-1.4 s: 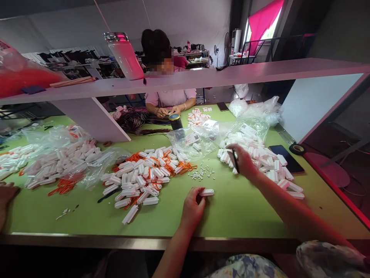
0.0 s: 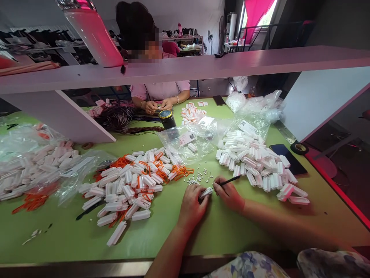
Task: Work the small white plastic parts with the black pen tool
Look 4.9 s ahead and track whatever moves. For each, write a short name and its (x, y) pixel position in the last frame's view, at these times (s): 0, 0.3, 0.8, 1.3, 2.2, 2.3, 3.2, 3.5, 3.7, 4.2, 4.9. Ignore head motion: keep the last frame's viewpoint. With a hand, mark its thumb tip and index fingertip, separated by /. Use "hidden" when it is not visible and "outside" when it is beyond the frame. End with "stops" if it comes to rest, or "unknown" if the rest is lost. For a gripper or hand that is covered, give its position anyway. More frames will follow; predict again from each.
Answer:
black pen tool: (228, 181) (227, 183) (219, 187) (230, 184) (229, 183) (228, 185) (224, 186) (220, 183) (217, 183) (222, 178) (215, 185)
right hand: (214, 184)/(216, 189) (215, 185)/(216, 190) (210, 187)/(212, 192) (213, 183)/(213, 186) (214, 184)/(216, 189) (213, 185)/(215, 190) (212, 186)/(213, 190) (210, 186)/(211, 189) (209, 187)/(209, 190) (211, 184)/(211, 188) (207, 189)/(209, 192)

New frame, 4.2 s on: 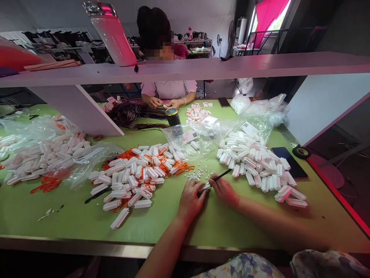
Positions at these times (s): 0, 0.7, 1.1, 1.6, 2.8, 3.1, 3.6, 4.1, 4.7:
black pen tool: (221, 175) (214, 182) (223, 174) (219, 176) (213, 183) (221, 179) (215, 182) (219, 179) (214, 184)

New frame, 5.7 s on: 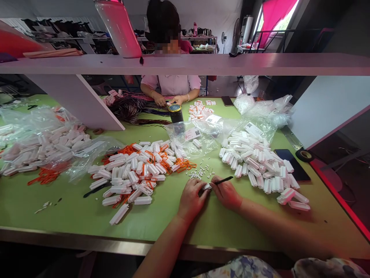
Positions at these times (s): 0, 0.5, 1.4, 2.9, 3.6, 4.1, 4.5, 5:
black pen tool: (221, 181) (212, 183) (213, 183) (222, 178) (221, 179) (217, 180) (221, 177) (219, 180)

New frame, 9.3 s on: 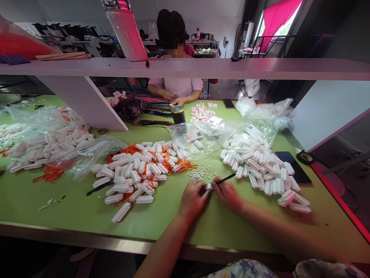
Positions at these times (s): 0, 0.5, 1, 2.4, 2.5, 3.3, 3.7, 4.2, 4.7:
black pen tool: (224, 179) (217, 182) (223, 179) (216, 180) (219, 182) (222, 181) (223, 180) (215, 180) (222, 180)

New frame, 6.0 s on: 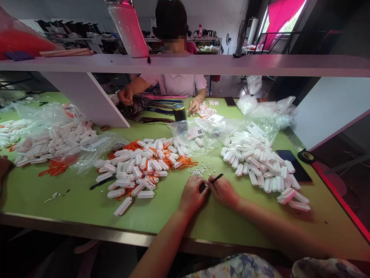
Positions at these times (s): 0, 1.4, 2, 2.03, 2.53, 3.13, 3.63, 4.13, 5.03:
black pen tool: (216, 178) (225, 188) (233, 180) (232, 180) (230, 178) (228, 183) (212, 176) (225, 179) (237, 175)
white plastic part: hidden (175, 163) (207, 192) (207, 193) (204, 189) (205, 188) (205, 188) (208, 187) (212, 188)
left hand: (208, 186)/(207, 185) (174, 166)/(174, 163) (204, 191)/(205, 192) (204, 191)/(205, 191) (206, 189)/(207, 187) (206, 191)/(208, 188) (206, 191)/(209, 188) (211, 192)/(210, 187) (213, 193)/(212, 187)
right hand: (207, 183)/(208, 186) (219, 175)/(215, 171) (216, 178)/(214, 182) (215, 178)/(214, 181) (215, 179)/(217, 186) (213, 182)/(214, 188) (205, 180)/(206, 183) (211, 182)/(213, 185) (216, 174)/(217, 177)

